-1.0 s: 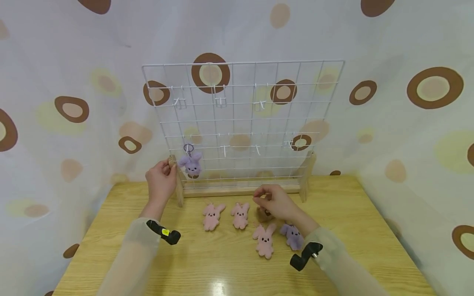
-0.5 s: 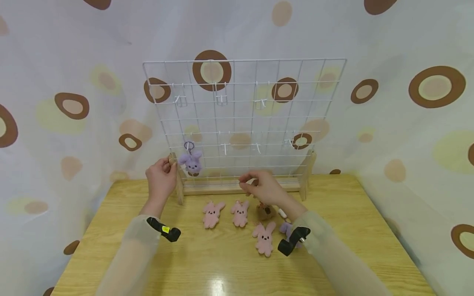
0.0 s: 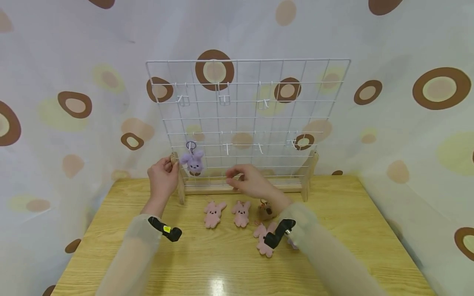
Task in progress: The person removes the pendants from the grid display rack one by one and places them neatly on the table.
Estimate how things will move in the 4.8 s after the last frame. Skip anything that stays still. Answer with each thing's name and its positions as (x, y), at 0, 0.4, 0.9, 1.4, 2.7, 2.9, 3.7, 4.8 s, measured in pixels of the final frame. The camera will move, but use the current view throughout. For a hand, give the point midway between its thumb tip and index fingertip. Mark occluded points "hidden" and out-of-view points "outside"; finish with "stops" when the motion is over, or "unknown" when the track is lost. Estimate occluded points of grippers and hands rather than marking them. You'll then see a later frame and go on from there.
purple plush bunny keychain: (194, 162) (194, 162) (194, 162) (192, 162) (191, 164) (190, 164) (204, 182) (233, 211)
right hand: (232, 177) (221, 175) (211, 169) (204, 158) (198, 148) (198, 149) (210, 164) (240, 195)

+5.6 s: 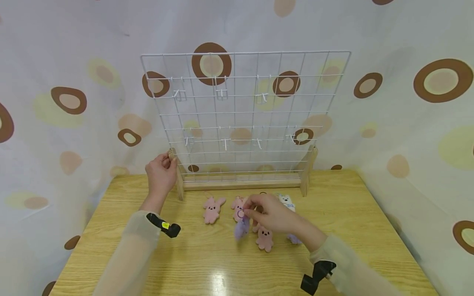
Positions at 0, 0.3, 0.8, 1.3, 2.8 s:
purple plush bunny keychain: (241, 228) (244, 241) (244, 250) (234, 242) (235, 241)
right hand: (250, 211) (251, 224) (244, 229) (240, 222) (250, 210)

